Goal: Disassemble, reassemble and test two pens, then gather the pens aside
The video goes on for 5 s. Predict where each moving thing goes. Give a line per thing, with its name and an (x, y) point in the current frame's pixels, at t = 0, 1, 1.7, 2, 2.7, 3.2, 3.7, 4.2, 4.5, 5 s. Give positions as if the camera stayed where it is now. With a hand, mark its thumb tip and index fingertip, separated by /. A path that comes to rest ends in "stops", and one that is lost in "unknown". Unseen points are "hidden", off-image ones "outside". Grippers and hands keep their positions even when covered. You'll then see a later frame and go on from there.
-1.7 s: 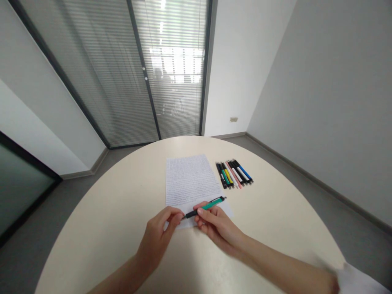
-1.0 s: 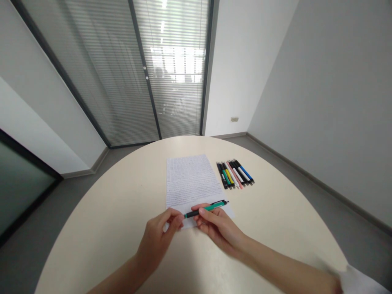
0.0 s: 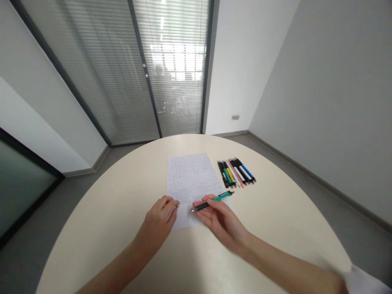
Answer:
green and black pen: (213, 202) (208, 205) (217, 196) (215, 198) (218, 195) (217, 195) (215, 201) (215, 197) (217, 199) (213, 212)
small pen spring: (193, 211) (187, 217) (182, 214) (183, 213) (181, 209) stops
thin ink refill: hidden (188, 216) (191, 210) (190, 211) (193, 202) (194, 203) (185, 216) (180, 217) (184, 220) (186, 217)
left hand: (174, 207)/(180, 205) (185, 217)/(188, 218) (178, 216)/(179, 218) (180, 215)/(182, 216) (180, 213)/(176, 219) (185, 218)/(182, 217) (177, 218)/(182, 216) (179, 217)/(175, 232) (185, 218)/(178, 231) (187, 222)/(184, 226)
right hand: (208, 201)/(206, 200) (204, 204)/(200, 204) (212, 196)/(211, 193) (209, 198)/(207, 196) (212, 194)/(211, 191) (212, 196)/(211, 193) (211, 201)/(209, 198) (213, 195)/(209, 197) (211, 200)/(206, 199) (207, 213)/(198, 211)

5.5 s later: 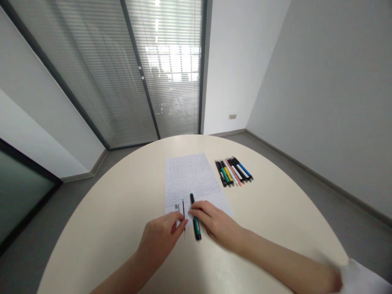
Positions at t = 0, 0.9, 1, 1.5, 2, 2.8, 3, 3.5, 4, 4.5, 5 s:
green and black pen: (195, 218) (193, 217) (193, 217) (193, 218) (201, 214) (202, 208) (205, 207) (193, 221) (192, 221) (192, 220) (197, 212)
thin ink refill: (184, 216) (184, 215) (184, 215) (184, 215) (184, 215) (179, 215) (180, 214) (154, 196) (152, 201) (151, 203) (188, 197)
left hand: (184, 220)/(182, 224) (182, 271)/(184, 275) (183, 271)/(184, 275) (187, 269)/(181, 277) (188, 267)/(181, 278) (175, 216)/(178, 219) (174, 214)/(179, 216) (161, 198)/(157, 189) (160, 203)/(158, 200) (160, 206)/(159, 203) (178, 216)/(183, 212)
right hand: (201, 219)/(186, 213) (204, 282)/(197, 281) (204, 280)/(201, 282) (195, 226)/(189, 226) (198, 216)/(198, 218) (203, 217)/(197, 217) (206, 217)/(200, 212) (197, 228)/(186, 215) (197, 225)/(187, 216) (197, 224)/(186, 215) (201, 222)/(194, 208)

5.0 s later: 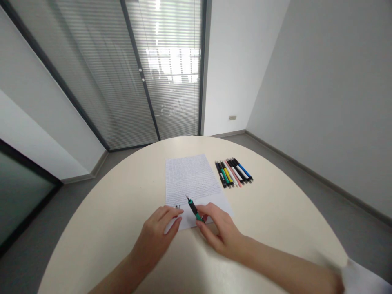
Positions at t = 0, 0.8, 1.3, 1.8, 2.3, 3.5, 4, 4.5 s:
green and black pen: (197, 214) (199, 219) (197, 221) (197, 223) (201, 213) (198, 209) (199, 211) (199, 214)
silver pen tip cone: (176, 207) (176, 207) (176, 207) (176, 207) (176, 207) (178, 212) (179, 215) (180, 216)
small pen spring: (179, 207) (176, 204) (173, 207) (176, 211) (189, 196) hidden hidden hidden
thin ink refill: (188, 198) (181, 202) (175, 209) (183, 203) (190, 196) hidden hidden hidden
left hand: (178, 218)/(183, 213) (174, 208)/(176, 204) (170, 203)/(171, 202) (175, 211)/(176, 210) (173, 211)/(176, 203) (177, 215)/(176, 212) (178, 219)/(177, 216) (178, 220)/(179, 217)
right hand: (201, 224)/(194, 210) (202, 225)/(193, 215) (203, 228)/(193, 222) (202, 229)/(192, 222) (204, 221)/(197, 210) (204, 214)/(196, 209) (201, 214)/(198, 211) (200, 218)/(198, 215)

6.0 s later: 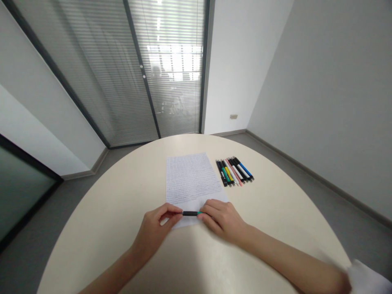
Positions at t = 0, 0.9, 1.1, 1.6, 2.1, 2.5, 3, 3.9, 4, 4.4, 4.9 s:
green and black pen: (201, 213) (198, 207) (200, 208) (217, 202) (224, 206) (223, 206) (209, 194) (209, 191) stops
silver pen tip cone: (181, 213) (177, 211) (178, 213) (209, 222) (221, 235) (218, 231) (193, 204) hidden hidden hidden hidden
left hand: (178, 215)/(180, 215) (175, 212)/(176, 214) (176, 214)/(177, 217) (187, 232)/(180, 244) (188, 240)/(179, 249) (187, 241)/(179, 250) (186, 240)/(177, 249) (186, 238)/(178, 247) stops
right hand: (200, 216)/(202, 217) (203, 210)/(201, 208) (202, 208)/(204, 206) (222, 179)/(220, 188) (227, 177)/(230, 201) (226, 177)/(229, 198) (206, 178)/(195, 191) (192, 192)/(202, 199) (193, 193)/(202, 199) (195, 192)/(204, 198) (196, 193)/(205, 198)

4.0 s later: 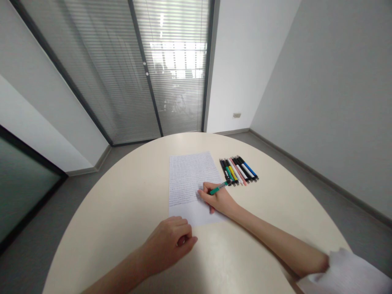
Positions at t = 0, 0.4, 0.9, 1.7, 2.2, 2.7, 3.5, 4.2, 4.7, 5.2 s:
green and black pen: (215, 190) (217, 190) (217, 190) (224, 186) (226, 191) (227, 198) (257, 168) (256, 166) (255, 169) (261, 169)
silver pen tip cone: hidden hidden hidden hidden (222, 218) (230, 225) (256, 190) hidden hidden hidden
left hand: (192, 237)/(184, 247) (193, 237)/(185, 247) (193, 237)/(185, 246) (193, 237)/(185, 247) (193, 237)/(185, 247) (194, 238)/(185, 247) (194, 238)/(186, 248) (195, 238)/(186, 249) (195, 240)/(187, 251) (197, 246)/(196, 252)
right hand: (198, 192)/(207, 199) (200, 191)/(209, 198) (201, 192)/(210, 197) (202, 186)/(210, 191) (213, 181)/(211, 190) (222, 169)/(227, 190) (261, 146)/(250, 152) (259, 168)/(258, 168) (261, 170)/(256, 169) (222, 244)/(210, 236)

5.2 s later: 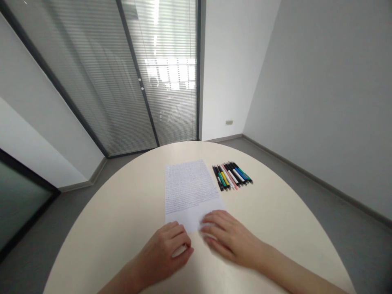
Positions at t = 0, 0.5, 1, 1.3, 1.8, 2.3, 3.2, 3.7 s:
right hand: (210, 241)/(200, 235) (202, 266)/(196, 256) (201, 265)/(196, 253) (201, 266)/(195, 254) (200, 265)/(196, 254) (200, 265)/(196, 255) (216, 175)/(225, 165) (223, 175)/(226, 165)

